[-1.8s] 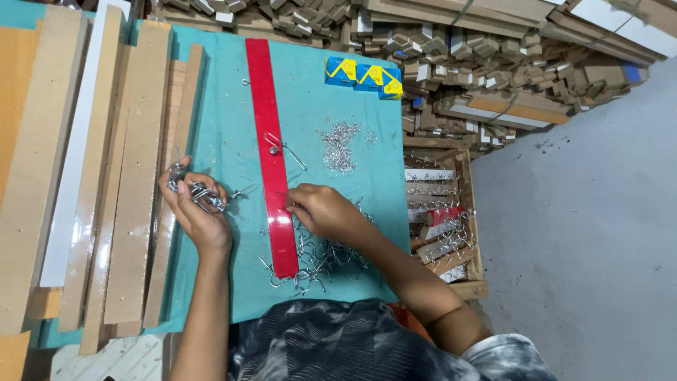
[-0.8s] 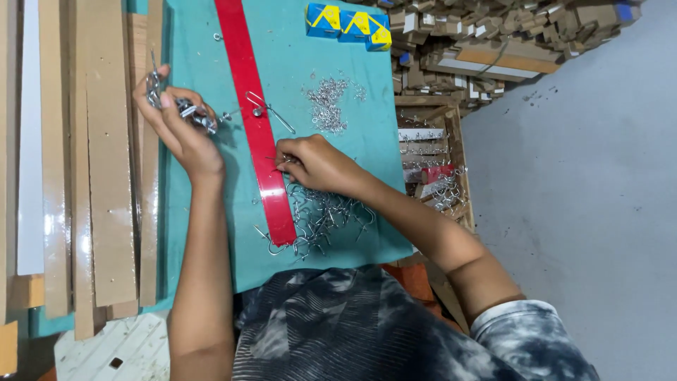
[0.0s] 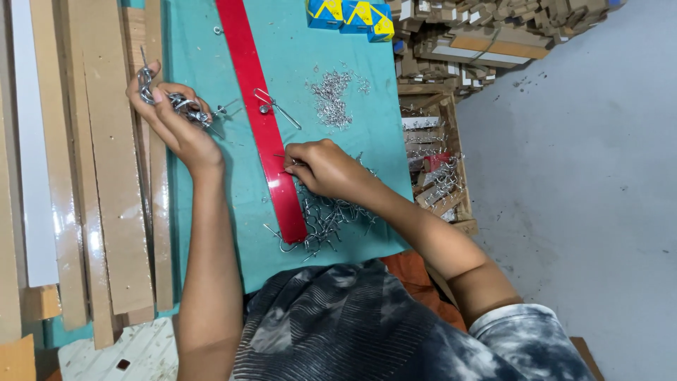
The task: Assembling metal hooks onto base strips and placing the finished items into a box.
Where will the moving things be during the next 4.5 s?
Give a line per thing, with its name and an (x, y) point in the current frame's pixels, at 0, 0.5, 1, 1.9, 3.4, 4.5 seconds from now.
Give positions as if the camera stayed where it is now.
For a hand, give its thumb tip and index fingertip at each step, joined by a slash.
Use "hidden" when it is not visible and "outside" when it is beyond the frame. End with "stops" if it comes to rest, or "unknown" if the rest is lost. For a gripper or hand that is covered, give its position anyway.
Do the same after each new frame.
bunch of metal hooks: (178, 102) (179, 102) (183, 124) (283, 173) (202, 159) (203, 168)
metal hook: (291, 161) (284, 165) (276, 170) stops
metal hook: hidden hidden hidden (308, 186) (314, 220) (314, 210)
left hand: (154, 91)/(151, 66) (157, 93)/(155, 70) (168, 112)/(168, 86) (295, 174)/(296, 145) (205, 143)/(202, 123) (207, 154)/(206, 136)
right hand: (289, 167)/(293, 172) (299, 175)/(286, 176) (278, 168)/(278, 136) (312, 193)/(317, 193) (307, 223)/(309, 221) (301, 211)/(307, 216)

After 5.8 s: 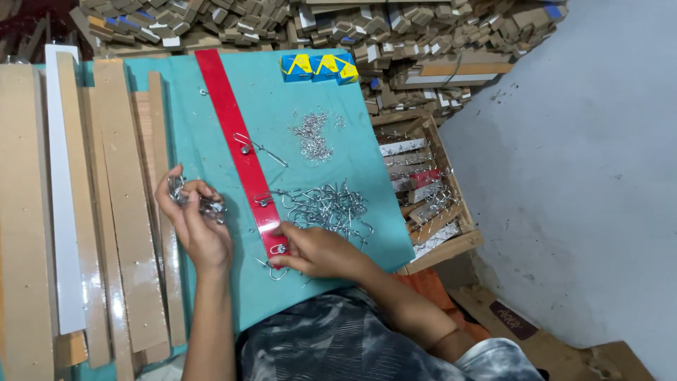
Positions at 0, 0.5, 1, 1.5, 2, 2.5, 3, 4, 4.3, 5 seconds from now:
bunch of metal hooks: (198, 201) (248, 161) (275, 155) (272, 152) (247, 136) (262, 141) (299, 156) (334, 152) (331, 182) hidden
left hand: (192, 190)/(173, 169) (246, 162)/(224, 122) (279, 154)/(255, 119) (281, 147)/(280, 125) (260, 129)/(260, 113) (258, 141)/(264, 120) (296, 161)/(302, 133) (327, 153)/(339, 143) (316, 173)/(327, 150) (304, 185)/(311, 165)
right hand: (278, 258)/(277, 237) (263, 182)/(260, 155) (303, 164)/(297, 147) (300, 151)/(294, 146) (275, 144)/(270, 141) (303, 148)/(296, 143) (341, 153)/(334, 150) (333, 175)/(336, 162) (337, 175)/(332, 161) (341, 185)/(342, 175)

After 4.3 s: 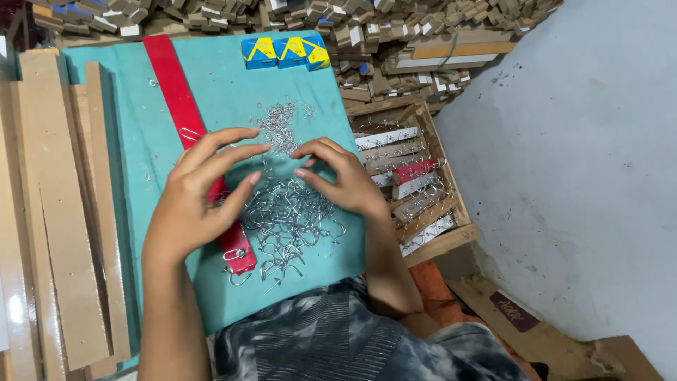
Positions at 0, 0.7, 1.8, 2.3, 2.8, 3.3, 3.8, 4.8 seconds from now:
metal hook: hidden (293, 171) (298, 174) (310, 182) (272, 168) (281, 176) (282, 183) (248, 204)
metal hook: hidden hidden (276, 167) (269, 148) (249, 144) (254, 159) (253, 167) (264, 193)
left hand: (258, 176)/(269, 149) (255, 186)/(262, 164) (278, 175)/(280, 163) (270, 152)/(267, 139) (254, 150)/(255, 141) (262, 161)/(262, 159) (261, 169)/(263, 164) (224, 192)/(229, 181)
right hand: (297, 174)/(292, 159) (307, 183)/(307, 173) (318, 151)/(310, 148) (312, 152)/(307, 166) (278, 176)/(270, 163) (289, 170)/(276, 181) (292, 162)/(271, 198) (241, 210)/(241, 198)

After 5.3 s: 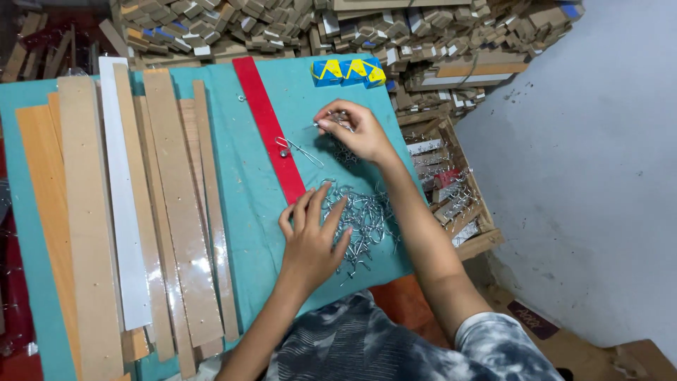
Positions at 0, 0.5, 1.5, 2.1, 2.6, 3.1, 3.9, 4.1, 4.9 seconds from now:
metal hook: (319, 125) (274, 105) (262, 101) (258, 103) (262, 111) stops
metal hook: (341, 117) (291, 96) hidden hidden (272, 83) (262, 67) (258, 67) (257, 67) hidden
left hand: (351, 228)/(346, 197) (325, 255)/(322, 251) (314, 263)/(311, 236) stops
right hand: (318, 122)/(316, 112) (272, 101)/(272, 102) (266, 103)/(263, 105) (260, 110)/(260, 109) (269, 73)/(256, 66) (265, 63)/(260, 62) (260, 59)/(258, 66) (261, 57)/(255, 64) (257, 70)/(257, 64)

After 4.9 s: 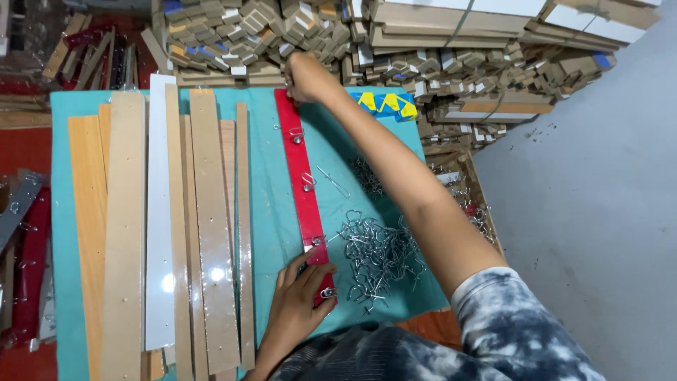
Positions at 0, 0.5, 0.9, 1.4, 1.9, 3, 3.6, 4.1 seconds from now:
red base strip: (305, 193) (305, 198) (302, 210) (344, 206) (467, 214) (425, 152) (409, 140) (404, 138)
metal hook: (315, 242) (315, 242) (306, 245) (340, 277) (452, 238) hidden (407, 144) (402, 139)
metal hook: (328, 293) (328, 293) (314, 307) (344, 342) hidden hidden (396, 142) (393, 134)
metal hook: (296, 137) (296, 137) (307, 148) (377, 147) (519, 175) hidden (440, 143) (434, 141)
metal hook: hidden hidden (309, 116) (399, 96) (547, 152) hidden (450, 143) (444, 144)
left hand: (335, 293)/(335, 265) (345, 301)/(312, 254) (329, 317)/(299, 271) (328, 319)/(296, 291) (440, 266)/(417, 239) (403, 151)/(386, 141) (385, 133)/(380, 130) (384, 127)/(378, 129)
right hand: (292, 91)/(292, 86) (286, 96)/(288, 78) (312, 131)/(297, 141) (387, 130)/(366, 130) (518, 167)/(496, 167) (468, 171)/(456, 171) (490, 179)/(481, 176) (503, 189)/(492, 187)

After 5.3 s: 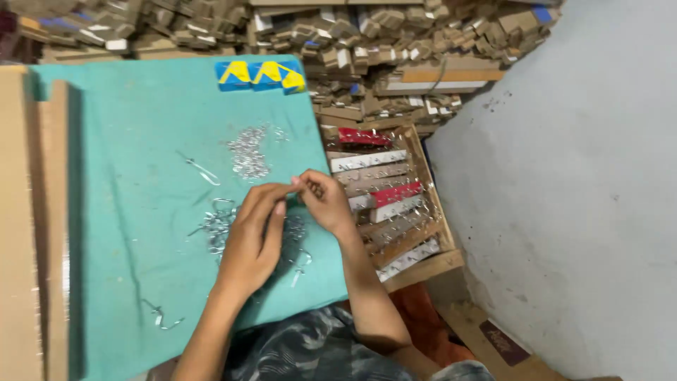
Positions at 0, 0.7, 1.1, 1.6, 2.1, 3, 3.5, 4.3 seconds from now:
brown and lavender wooden strip: (59, 233) (24, 294) (35, 289) (25, 254) (5, 212) (33, 212) (21, 230) outside
left hand: (281, 204)/(299, 185) (96, 342)/(67, 318) (99, 339)/(65, 310) (131, 342)/(87, 310) (132, 334)/(79, 306) (130, 343)/(93, 352) (104, 365)/(94, 360) (47, 363)/(46, 345)
right hand: (298, 184)/(291, 182) (54, 282)/(82, 253) (81, 262)/(91, 250) (101, 225)/(75, 218) (52, 188)/(16, 202) (124, 88)/(60, 95) (112, 85)/(39, 110) (149, 300)/(115, 282)

